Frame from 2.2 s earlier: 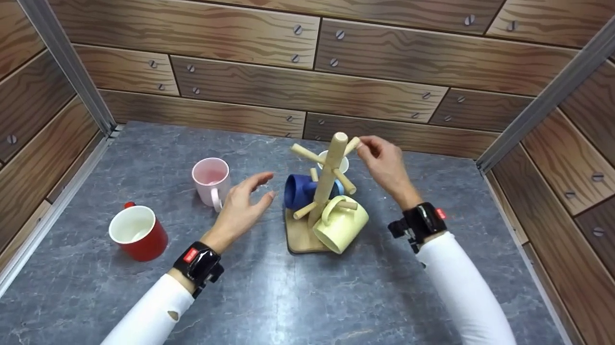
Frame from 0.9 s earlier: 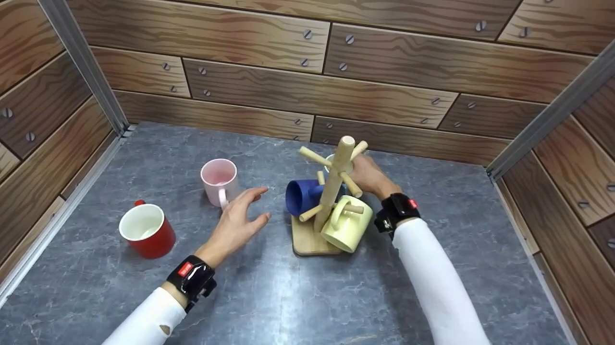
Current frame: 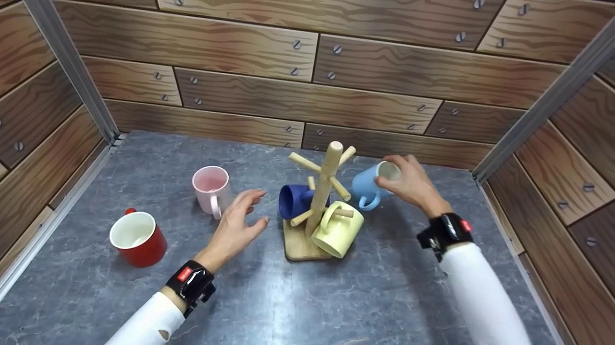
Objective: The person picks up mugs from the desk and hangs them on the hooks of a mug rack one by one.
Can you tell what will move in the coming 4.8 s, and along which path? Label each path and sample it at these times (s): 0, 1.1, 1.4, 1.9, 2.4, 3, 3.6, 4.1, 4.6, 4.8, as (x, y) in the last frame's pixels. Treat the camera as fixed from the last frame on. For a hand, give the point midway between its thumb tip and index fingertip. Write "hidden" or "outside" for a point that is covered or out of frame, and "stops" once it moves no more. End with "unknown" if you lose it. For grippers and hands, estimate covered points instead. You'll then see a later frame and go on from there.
light blue mug: (373, 184) (390, 233) (383, 248) (367, 260) (348, 262) (330, 258) (316, 255) (307, 249) stops
left hand: (277, 209) (276, 213) (280, 219) (303, 255) (334, 264) (324, 259) (309, 250) (299, 243) stops
right hand: (386, 175) (409, 216) (400, 228) (384, 239) (369, 242) (355, 240) (341, 255) (331, 251) (326, 246) (325, 242)

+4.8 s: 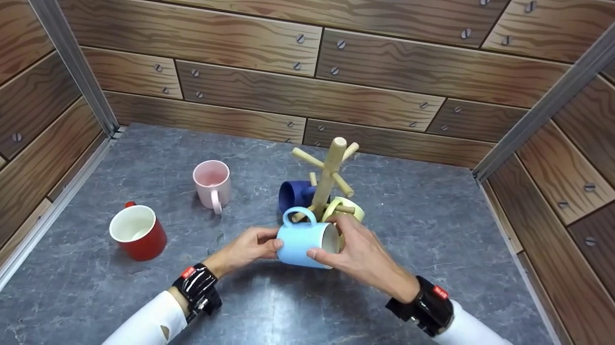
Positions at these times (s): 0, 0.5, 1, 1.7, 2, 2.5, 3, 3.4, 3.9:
left hand: (300, 243) (299, 245) (298, 246) (295, 237) (293, 234) (255, 209) (230, 182) (229, 173) (225, 169)
right hand: (326, 238) (324, 236) (324, 242) (326, 245) (333, 244) (367, 237) (390, 232) stops

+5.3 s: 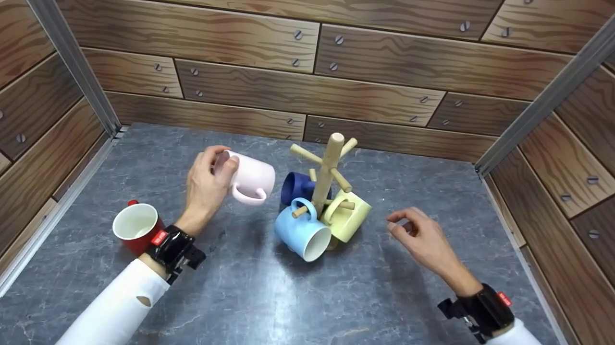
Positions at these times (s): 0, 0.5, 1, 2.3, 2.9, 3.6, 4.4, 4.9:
pink mug: (247, 177) (276, 193) (285, 198) (320, 216) (330, 205) (329, 206) (328, 206) (330, 199)
left hand: (243, 161) (270, 174) (277, 175) (316, 193) (325, 199) (323, 207) (305, 194) (292, 190)
right hand: (393, 225) (371, 235) (347, 234) (347, 225) (363, 208) (361, 205) (368, 200) (380, 193)

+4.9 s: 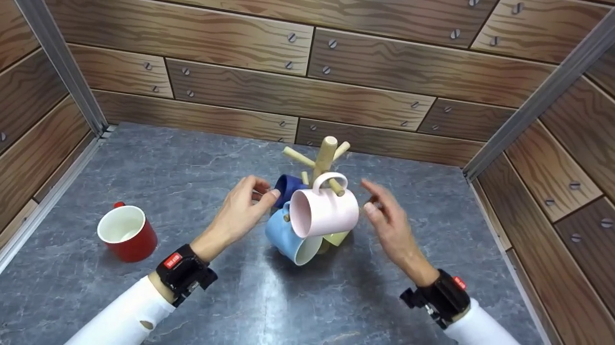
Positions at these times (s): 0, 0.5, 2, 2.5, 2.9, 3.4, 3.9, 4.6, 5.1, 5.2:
wooden mug rack: (322, 168) (322, 168) (327, 166) (330, 163) (336, 162) (337, 162) (343, 161) stops
left hand: (284, 193) (299, 162) (310, 146) (315, 141) (323, 139) (324, 140) (334, 140) (347, 186) stops
right hand: (372, 196) (356, 155) (343, 147) (346, 145) (352, 144) (353, 144) (359, 143) (362, 137) (360, 143) (359, 143)

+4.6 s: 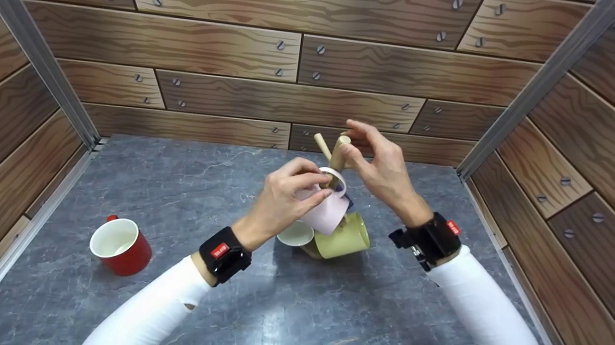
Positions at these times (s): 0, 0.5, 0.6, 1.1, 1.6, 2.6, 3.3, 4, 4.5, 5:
wooden mug rack: (336, 164) (336, 164) (336, 164) (336, 163) (337, 168) (329, 189) stops
left hand: (339, 191) (340, 191) (339, 190) (336, 188) (325, 184) (312, 167) (262, 180) (186, 207) (158, 225) (156, 227)
right hand: (352, 141) (350, 148) (350, 147) (350, 147) (351, 149) (350, 153) (371, 149) (396, 159) (393, 173) (394, 174)

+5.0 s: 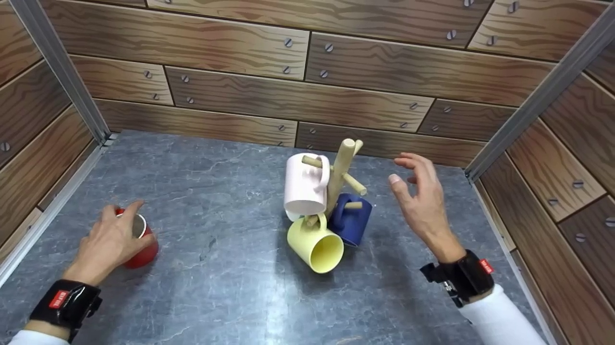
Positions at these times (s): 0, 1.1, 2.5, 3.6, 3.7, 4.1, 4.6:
red mug: (136, 240) (194, 225) (274, 234) (321, 246) (325, 245) (344, 231) (348, 221)
left hand: (163, 222) (215, 222) (281, 230) (327, 250) (331, 250) (347, 239) (350, 229)
right hand: (400, 173) (401, 174) (392, 210) (357, 227) (359, 225) (376, 211) (375, 200)

